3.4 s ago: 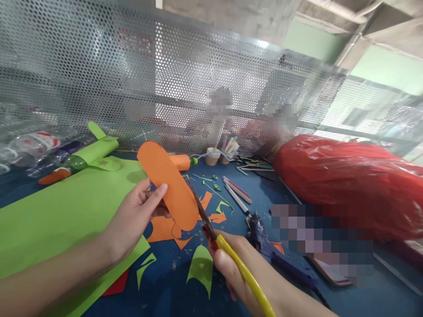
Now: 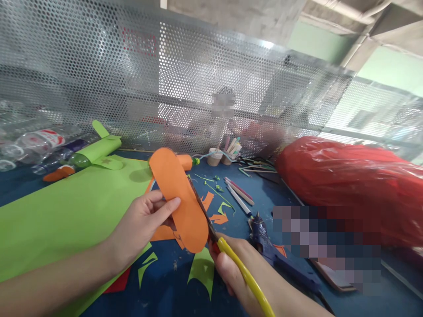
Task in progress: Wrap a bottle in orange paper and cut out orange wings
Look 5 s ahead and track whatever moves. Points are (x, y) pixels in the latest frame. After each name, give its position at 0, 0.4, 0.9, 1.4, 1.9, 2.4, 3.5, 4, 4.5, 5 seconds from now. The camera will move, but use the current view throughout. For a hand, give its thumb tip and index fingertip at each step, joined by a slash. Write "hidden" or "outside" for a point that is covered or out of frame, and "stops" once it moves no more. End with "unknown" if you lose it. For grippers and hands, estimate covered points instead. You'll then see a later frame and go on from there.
rounded orange paper wing: (180, 198) (179, 198) (179, 198) (177, 200) (176, 200) (183, 209) (188, 218) (188, 218) (189, 221) (192, 226)
left hand: (184, 199)/(189, 198) (184, 198)/(188, 196) (181, 197)/(187, 195) (175, 188)/(186, 194) (177, 188)/(185, 199) (182, 196)/(191, 207) (186, 201)/(194, 219) (186, 201)/(196, 218) (188, 203)/(193, 216) (193, 210)/(199, 226)
right hand: (213, 252)/(222, 273) (214, 252)/(214, 271) (214, 253)/(220, 268) (211, 257)/(218, 268) (210, 258)/(222, 272) (216, 265)/(217, 277) (212, 260)/(210, 270) (212, 260)/(212, 273) (212, 254)/(213, 273) (216, 257)/(216, 275)

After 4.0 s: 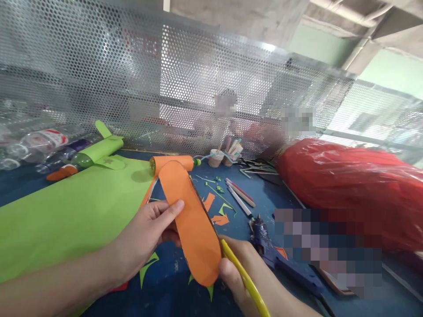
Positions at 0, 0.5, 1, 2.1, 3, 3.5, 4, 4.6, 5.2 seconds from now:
rounded orange paper wing: (190, 218) (191, 222) (194, 227) (191, 236) (188, 237) (196, 244) (196, 246) (196, 245) (193, 244)
left hand: (189, 202)/(197, 219) (190, 204)/(195, 217) (195, 210)/(201, 227) (196, 215)/(206, 225) (190, 201)/(197, 211) (193, 207)/(200, 225) (193, 207)/(200, 227) (192, 209)/(203, 224) (191, 209)/(196, 222)
right hand: (214, 261)/(213, 274) (214, 254)/(214, 274) (219, 257)/(217, 276) (211, 261)/(218, 280) (211, 258)/(217, 276) (220, 263)/(211, 278) (216, 263)/(213, 278) (213, 257)/(216, 275) (207, 240)/(213, 260)

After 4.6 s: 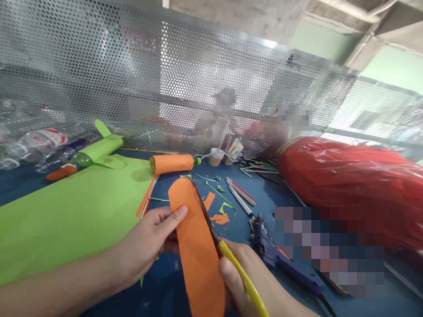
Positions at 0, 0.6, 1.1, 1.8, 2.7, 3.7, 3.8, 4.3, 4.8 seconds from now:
rounded orange paper wing: (196, 245) (193, 244) (185, 230) (185, 231) (198, 229) (201, 224) (201, 224) (200, 225) (199, 221)
scissors with yellow and red handles: (221, 245) (219, 235) (216, 211) (216, 217) stops
left hand: (193, 208)/(204, 223) (192, 208)/(196, 221) (186, 210)/(188, 202) (189, 212)/(191, 209) (202, 245)/(209, 243) (200, 243)/(210, 240) (199, 242)/(209, 241) (200, 244)/(208, 244) (200, 240)/(209, 239)
right hand: (213, 256)/(216, 274) (207, 240)/(213, 259) (217, 230)/(222, 223) (209, 249)/(193, 233) (208, 232)/(214, 242) (211, 225)/(215, 233) (211, 224)/(215, 232) (210, 225)/(214, 233) (197, 245)/(200, 242)

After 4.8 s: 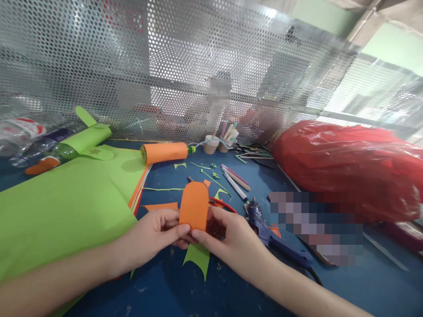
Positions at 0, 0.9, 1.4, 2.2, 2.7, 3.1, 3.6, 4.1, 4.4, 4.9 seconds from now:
rounded orange paper wing: (194, 208) (193, 205) (196, 205) (190, 226) (177, 207) (169, 202) (162, 183) (166, 188) (181, 212) (184, 212)
left hand: (195, 227)/(204, 225) (195, 225)/(202, 220) (186, 206)/(195, 212) (189, 216)/(194, 207) (182, 198)/(181, 192) (173, 185)/(173, 186) (168, 177)/(170, 176) (173, 179)/(175, 182) (184, 197)/(188, 199) (182, 196)/(178, 203)
right hand: (193, 231)/(195, 228) (196, 225)/(198, 228) (197, 224)/(197, 224) (207, 229)/(200, 226) (212, 219)/(219, 213) (216, 210)/(222, 216) (214, 218)/(209, 227) (202, 226)/(207, 233) (194, 226)/(210, 222) (197, 230)/(209, 223)

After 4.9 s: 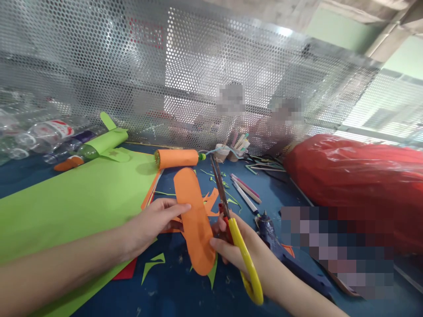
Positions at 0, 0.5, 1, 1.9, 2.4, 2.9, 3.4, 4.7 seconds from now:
rounded orange paper wing: (195, 219) (198, 214) (198, 226) (188, 216) (188, 207) (179, 187) (192, 215) (217, 277)
scissors with yellow and red handles: (229, 220) (236, 211) (249, 203) (248, 208) (230, 204) (208, 212) (213, 207) (213, 207)
white marker with blue end: (245, 197) (245, 197) (245, 197) (245, 197) (245, 197) (245, 197) (245, 197) (232, 224)
left hand: (194, 203)/(189, 210) (188, 200)/(181, 201) (170, 177)/(186, 194) (193, 202)/(193, 203) (186, 196)/(177, 183) (177, 181)/(168, 177) (186, 199)/(182, 197) (196, 254)/(199, 262)
right hand: (207, 239)/(219, 234) (218, 225)/(224, 222) (223, 211)/(227, 213) (229, 204)/(221, 220) (228, 218)/(233, 215) (208, 220)/(225, 220) (251, 192)/(252, 196) (233, 216)/(223, 206)

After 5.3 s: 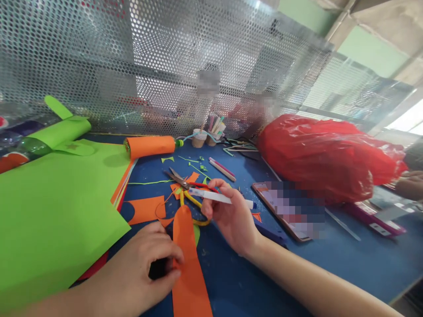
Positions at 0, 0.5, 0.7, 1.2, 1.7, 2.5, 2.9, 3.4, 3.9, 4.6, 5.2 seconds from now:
white marker with blue end: (218, 197) (206, 221) (203, 231) (206, 256) (205, 250) (198, 246) (195, 244) (195, 244) (200, 243) (205, 214) (197, 233)
left hand: (174, 263)/(180, 270) (179, 254)/(179, 225) (180, 250)/(187, 241) (179, 263)/(182, 274) (183, 263)/(190, 274) (193, 262)/(206, 264) (189, 253)/(190, 272) (188, 256)/(199, 259) (193, 251)/(200, 254) (174, 301)/(189, 277) (167, 292)/(190, 277)
right hand: (218, 186)/(213, 191) (194, 206)/(204, 212) (182, 223)/(193, 224) (173, 256)/(194, 251) (171, 267)/(195, 247) (174, 240)/(194, 239) (181, 237)/(191, 239) (180, 235)/(196, 239) (185, 234)/(203, 241) (194, 204)/(200, 211) (183, 223)/(197, 230)

